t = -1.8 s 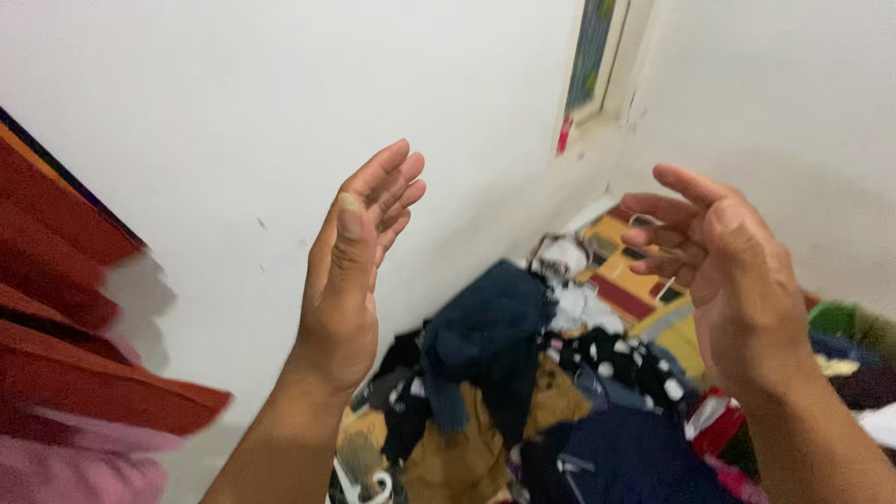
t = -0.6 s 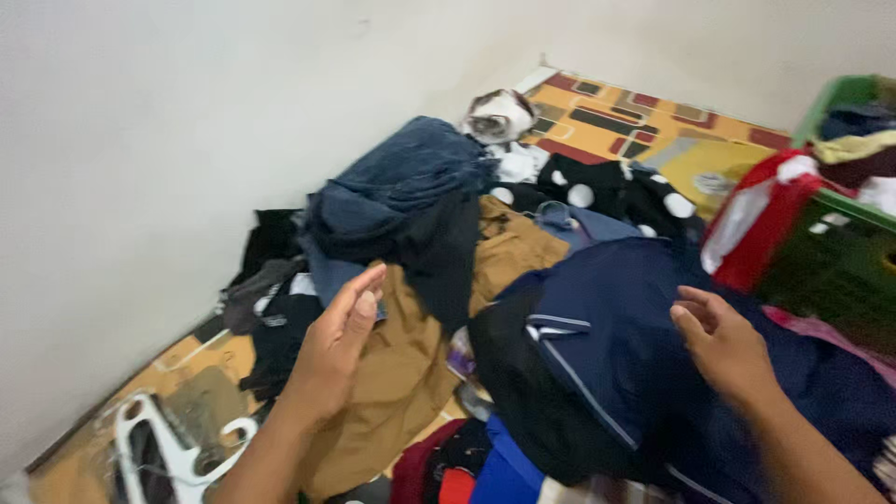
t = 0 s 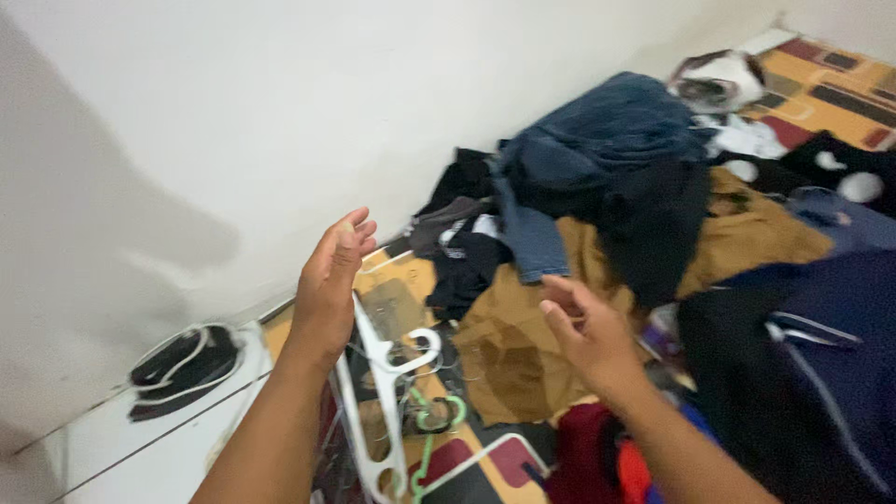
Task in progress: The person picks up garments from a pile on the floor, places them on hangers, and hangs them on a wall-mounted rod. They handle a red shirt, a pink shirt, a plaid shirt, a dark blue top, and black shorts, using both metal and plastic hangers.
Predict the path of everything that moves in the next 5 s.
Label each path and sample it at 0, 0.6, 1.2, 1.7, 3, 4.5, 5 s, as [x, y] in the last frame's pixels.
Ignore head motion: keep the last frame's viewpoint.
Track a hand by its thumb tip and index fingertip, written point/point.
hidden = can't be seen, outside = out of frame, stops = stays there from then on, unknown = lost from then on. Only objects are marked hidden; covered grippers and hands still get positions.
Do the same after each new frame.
metal wire hanger: hidden hidden [434, 348] [770, 336] outside outside outside
navy blue shorts: [840, 364] [840, 364] [840, 364] [840, 364] outside outside outside
left hand: [348, 232]/[367, 215] [271, 275]/[295, 266] [353, 291]/[326, 259] [563, 231]/[579, 244] [887, 305]/[885, 302] outside outside
right hand: [548, 308]/[549, 282] [437, 367]/[441, 364] [471, 310]/[474, 313] [825, 269]/[855, 232] outside outside outside

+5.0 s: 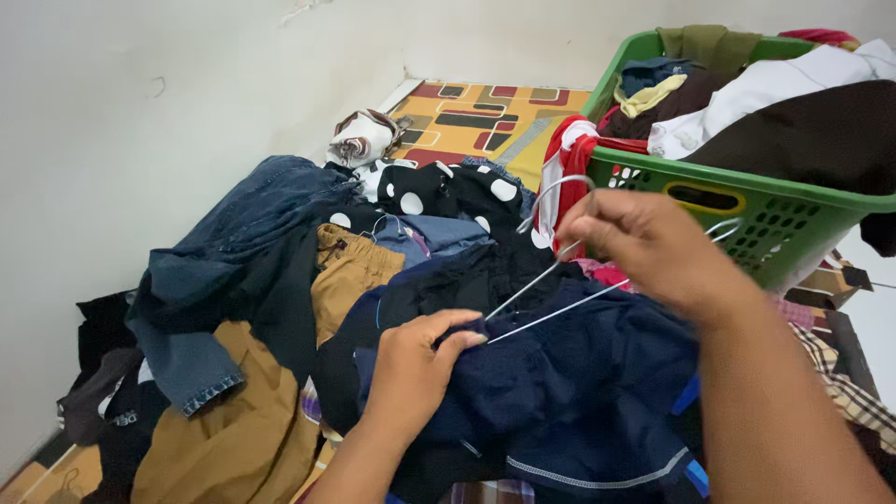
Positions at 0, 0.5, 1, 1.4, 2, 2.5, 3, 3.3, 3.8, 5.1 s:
metal wire hanger: [581, 277] [545, 303] [509, 401] [485, 371] [405, 303] [407, 284] [412, 266] [423, 226] [365, 116] hidden
navy blue shorts: [560, 399] [559, 395] [516, 438] [491, 427] [470, 407] [462, 416] [462, 412] [477, 389] [417, 330] hidden
left hand: [472, 334]/[473, 313] [475, 310]/[476, 292] [422, 390]/[431, 374] [404, 363]/[412, 346] [336, 329]/[337, 310] [318, 324]/[321, 304] [311, 330]/[309, 301] [292, 328]/[290, 308] [185, 269]/[173, 244] unknown
right hand: [573, 228]/[566, 246] [565, 233]/[541, 245] [508, 356]/[502, 366] [516, 371]/[549, 385] [572, 310]/[556, 297] [521, 296]/[510, 254] [534, 262]/[527, 240] [554, 237]/[555, 206] [571, 143]/[577, 118] unknown

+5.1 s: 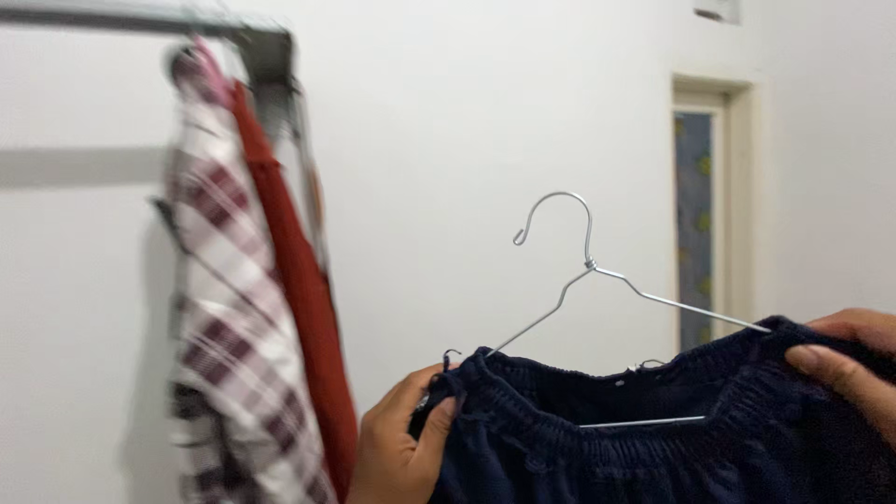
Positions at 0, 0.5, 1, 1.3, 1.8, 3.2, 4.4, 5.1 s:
metal wire hanger: [599, 308] [208, 141] outside outside outside hidden hidden hidden
navy blue shorts: [658, 448] [316, 310] [78, 186] [154, 172] [162, 187] [35, 348] hidden hidden
left hand: [448, 397]/[445, 369] [23, 286]/[27, 250] outside/[37, 137] [9, 134]/[63, 146] [34, 147]/[87, 156] [150, 423]/[158, 336] outside outside
right hand: [786, 354]/[784, 346] [438, 196]/[448, 176] [190, 10]/[213, 24] outside/[231, 2] outside [280, 310]/[292, 266] outside outside

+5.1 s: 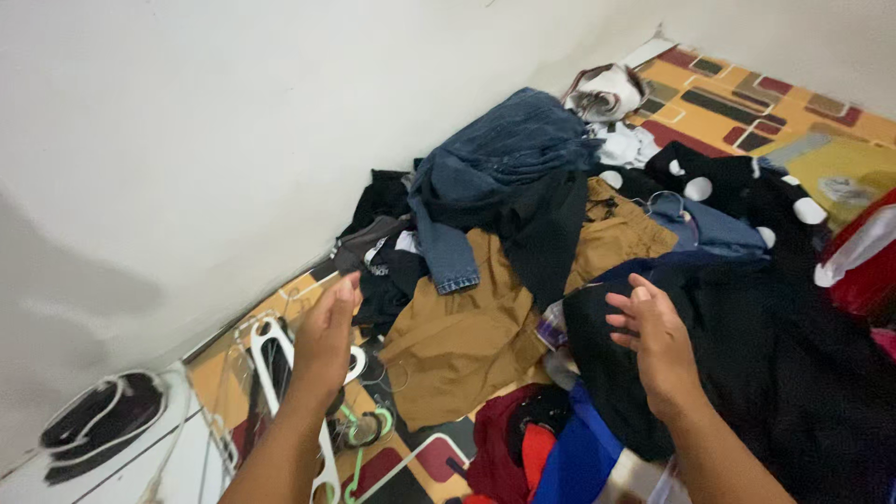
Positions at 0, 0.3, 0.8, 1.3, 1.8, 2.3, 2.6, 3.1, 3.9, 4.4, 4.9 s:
white plastic hanger: [287, 378] [287, 378] [287, 378] [162, 470] [127, 457] [257, 390] [322, 442] [827, 414] outside outside outside
black drawstring shorts: [742, 357] [742, 357] [742, 357] [742, 357] [742, 357] [742, 357] [742, 357] [742, 357] [747, 404] [801, 426] [846, 439]
left hand: [347, 288]/[358, 279] [360, 308]/[367, 297] [239, 344]/[261, 330] [163, 385]/[200, 367] [166, 374]/[203, 358] [237, 322]/[247, 315] [326, 301]/[345, 294] [588, 279]/[602, 276] [707, 315]/[687, 279] [734, 313]/[724, 289] [745, 303]/[758, 285]
right hand: [639, 288]/[628, 276] [602, 279]/[597, 267] [415, 311]/[421, 291] [297, 416]/[319, 396] [312, 440]/[339, 388] [423, 366]/[421, 353] [517, 362]/[507, 358] [840, 326]/[813, 345] outside outside outside

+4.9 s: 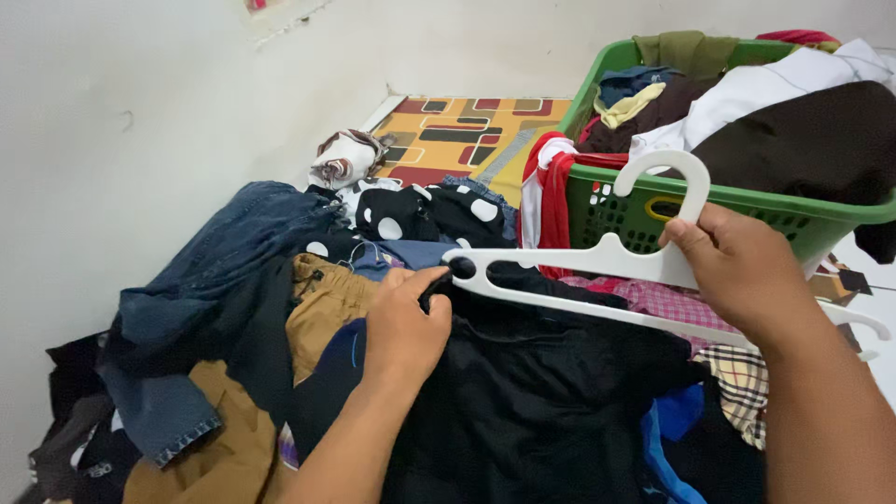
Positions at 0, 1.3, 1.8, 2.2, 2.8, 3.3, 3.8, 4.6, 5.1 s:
white plastic hanger: [647, 280] [597, 269] [578, 274] [566, 249] [559, 240] [560, 241] [521, 198] [492, 203] [482, 224]
black drawstring shorts: [532, 406] [522, 403] [518, 411] [486, 404] [481, 407] [475, 397] [496, 369] [489, 375] [480, 382]
left hand: [435, 297]/[443, 271] [395, 293]/[392, 289] [402, 300]/[398, 283] [395, 229]/[378, 188] [403, 247]/[378, 250] [396, 257]/[378, 253] [349, 225]/[343, 207] [319, 217]/[313, 202] [327, 234]/[318, 226]
right hand: [675, 229]/[671, 243] [627, 216]/[623, 225] [586, 227]/[589, 223] [606, 190]/[598, 212] [788, 250]/[773, 246] [557, 310]/[588, 295] [669, 235]/[667, 235] [676, 230]/[679, 227] [658, 237]/[669, 225]

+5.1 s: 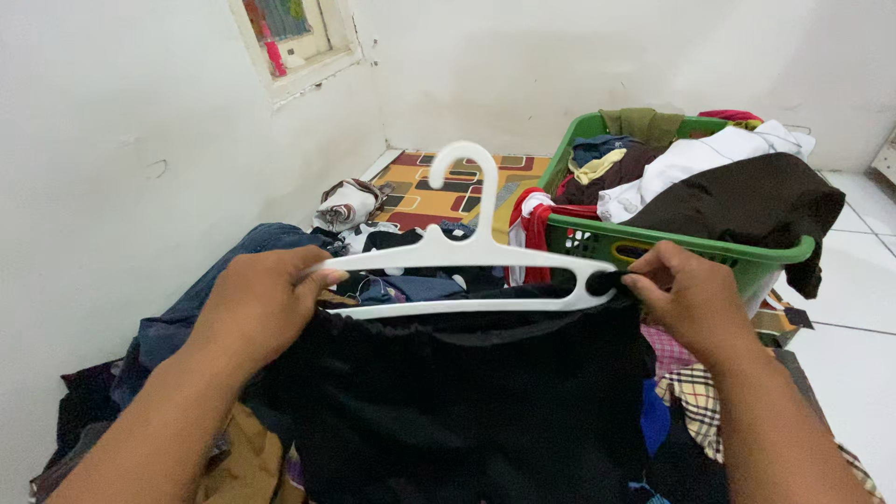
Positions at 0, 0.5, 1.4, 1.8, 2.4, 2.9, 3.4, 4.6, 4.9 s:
white plastic hanger: [473, 266] [465, 205] [500, 134] [487, 173] [478, 283] [494, 290] [485, 304] [477, 309] [484, 322]
black drawstring shorts: [469, 406] [477, 379] [546, 332] [533, 354] [525, 365] [529, 368] [525, 375] [511, 393] [529, 404]
left hand: [337, 271]/[328, 263] [299, 241]/[300, 250] [475, 285]/[466, 249] [467, 315]/[461, 300] [362, 184]/[364, 169] [344, 152]/[339, 133] [327, 138]/[323, 122] [411, 223]/[413, 198] [387, 238]/[386, 195]
right hand: [625, 282]/[634, 272] [675, 196]/[673, 179] [698, 148]/[673, 177] [669, 176]/[645, 207] [593, 253]/[596, 284] [613, 268]/[606, 286] [598, 286]/[589, 290] [629, 259]/[624, 277] [638, 261]/[631, 280]

